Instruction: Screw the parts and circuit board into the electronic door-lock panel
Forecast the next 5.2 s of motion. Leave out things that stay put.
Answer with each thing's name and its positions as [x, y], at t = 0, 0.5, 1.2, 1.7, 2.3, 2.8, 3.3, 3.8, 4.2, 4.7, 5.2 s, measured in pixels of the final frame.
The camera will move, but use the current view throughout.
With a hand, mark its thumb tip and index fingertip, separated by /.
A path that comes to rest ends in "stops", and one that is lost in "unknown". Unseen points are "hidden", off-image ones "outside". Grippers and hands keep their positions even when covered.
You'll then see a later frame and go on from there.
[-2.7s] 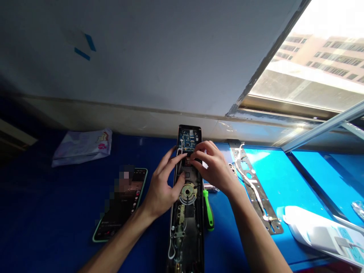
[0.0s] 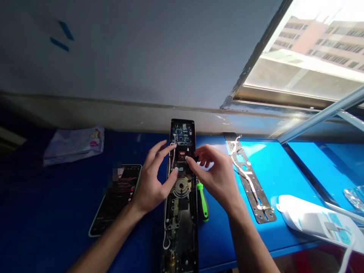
small black plastic cover: [197, 158] [181, 156] [183, 158] [182, 159] [184, 154] [183, 159] stops
short grey connector cable: hidden hidden hidden hidden hidden [220, 160] [220, 145] [184, 154] [183, 143] stops
left hand: [175, 168]/[176, 147] [175, 173]/[175, 152] [175, 174]/[176, 154] [175, 174]/[176, 154] [191, 165]/[199, 158] [220, 172]/[223, 171] [214, 154]/[211, 145] [184, 142]/[184, 139] [184, 138]/[185, 137] [173, 129]/[176, 124] [182, 130]/[188, 122]
right hand: [189, 159]/[194, 161] [176, 160]/[180, 158] [178, 161]/[180, 160] [179, 164]/[181, 156] [215, 157]/[211, 153] [214, 166]/[216, 158] [217, 162]/[220, 167] [190, 141]/[186, 141] [188, 142]/[183, 140] [187, 140]/[182, 138] [186, 138]/[183, 137]

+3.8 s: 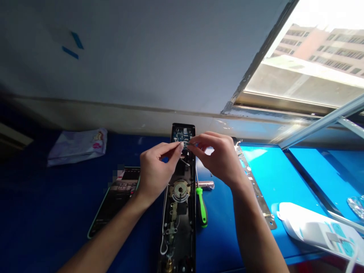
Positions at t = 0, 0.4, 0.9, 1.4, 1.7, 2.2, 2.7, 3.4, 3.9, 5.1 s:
short grey connector cable: [184, 159] [184, 148] [184, 150] [185, 149] [184, 150] [184, 150] [187, 149] [185, 150] stops
left hand: [184, 147]/[185, 144] [184, 143]/[186, 141] [174, 133]/[178, 128] [182, 134]/[189, 127] [182, 135]/[188, 130] [182, 138]/[185, 138] [182, 140]/[186, 139] [182, 139]/[186, 139] [182, 140]/[186, 139] [184, 141]/[187, 139]
right hand: [190, 146]/[186, 146] [188, 147]/[184, 144] [188, 144]/[182, 142] [186, 142]/[184, 141] [188, 144]/[184, 144] [189, 142]/[187, 138] [192, 143]/[187, 141] stops

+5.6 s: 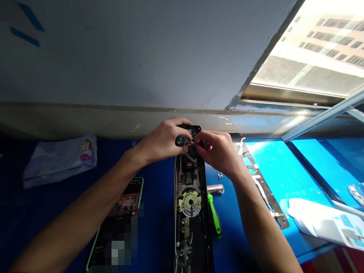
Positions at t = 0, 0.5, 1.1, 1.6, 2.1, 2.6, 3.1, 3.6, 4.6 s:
left hand: [191, 145]/[192, 142] [188, 141]/[193, 133] [183, 162]/[186, 158] [183, 165]/[186, 160] [184, 166]/[183, 162] [183, 165]/[179, 163] [188, 175]/[190, 166] [191, 174]/[191, 166] [191, 173]/[191, 167]
right hand: [200, 145]/[196, 147] [192, 157]/[197, 152] [193, 159]/[194, 151] [191, 159]/[191, 154] [190, 158]/[190, 157] [192, 159]/[191, 161] [199, 173]/[195, 170] [199, 171]/[191, 167] [201, 167]/[191, 166]

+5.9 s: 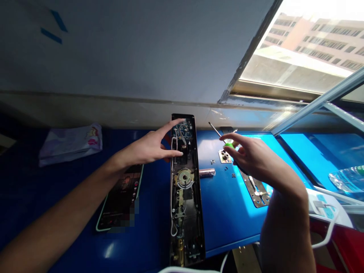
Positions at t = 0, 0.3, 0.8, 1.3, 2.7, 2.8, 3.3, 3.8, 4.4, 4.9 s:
green and black screwdriver: [229, 143] [245, 130] [249, 126] [245, 132] [244, 134] [248, 132] [261, 121] [244, 119] [244, 121] [239, 119]
tiny dark screw: hidden hidden hidden hidden [221, 160] [222, 162] [217, 159] [197, 159] [193, 160] [194, 160]
left hand: [182, 154]/[185, 120] [185, 155]/[186, 124] [191, 144]/[177, 121] [197, 147]/[182, 126] [212, 159]/[215, 156] [212, 161]/[214, 158] [194, 163]/[197, 158] [193, 165]/[196, 161] [191, 162]/[191, 162] [191, 162]/[187, 165]
right hand: [223, 147]/[219, 142] [233, 131]/[237, 125] [233, 130]/[237, 120] [232, 137]/[233, 133] [233, 137]/[233, 134] [234, 136]/[234, 131] [242, 117]/[248, 110] [229, 115]/[237, 109] [231, 114]/[239, 110] [227, 115]/[234, 110]

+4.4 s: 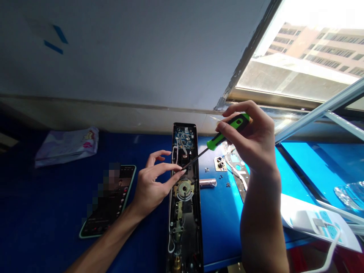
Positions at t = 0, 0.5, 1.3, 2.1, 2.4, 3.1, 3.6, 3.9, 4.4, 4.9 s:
green and black screwdriver: [224, 133] [222, 131] [222, 132] [218, 132] [220, 134] [224, 134] [221, 135] [218, 133] [213, 129] [207, 115]
tiny dark screw: [182, 169] [184, 168] [182, 167] [182, 167] [182, 167] [182, 168] [182, 169] [180, 168] [173, 169] [166, 144]
left hand: [181, 170]/[181, 171] [181, 170]/[177, 174] [181, 170]/[179, 165] [181, 172]/[183, 166] [180, 172]/[182, 164] [180, 171]/[183, 165] [181, 171]/[182, 166] [180, 172]/[183, 166] [181, 171]/[180, 159] [174, 164]/[174, 149]
right hand: [217, 125]/[226, 120] [214, 124]/[222, 120] [215, 125]/[221, 120] [211, 123]/[218, 122] [211, 129]/[221, 127] [214, 126]/[224, 127] [210, 131]/[219, 127] [209, 137]/[219, 120] [209, 136]/[222, 104] [199, 126]/[220, 96]

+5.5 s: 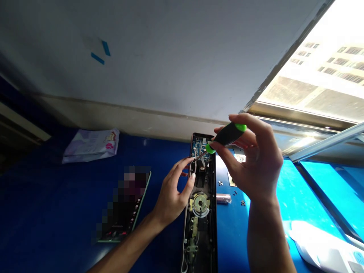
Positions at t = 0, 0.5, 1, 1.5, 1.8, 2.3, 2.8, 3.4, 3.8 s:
green and black screwdriver: [224, 137] [222, 139] [215, 144] [219, 142] [222, 140] [221, 142] [225, 145] [224, 140] [222, 142]
right hand: [215, 147]/[229, 120] [214, 150]/[225, 120] [212, 153]/[213, 123] [226, 143]/[229, 120] [239, 139]/[233, 113] [226, 143]/[228, 121] [221, 145]/[228, 127] [237, 141]/[231, 113] [232, 142]/[228, 118]

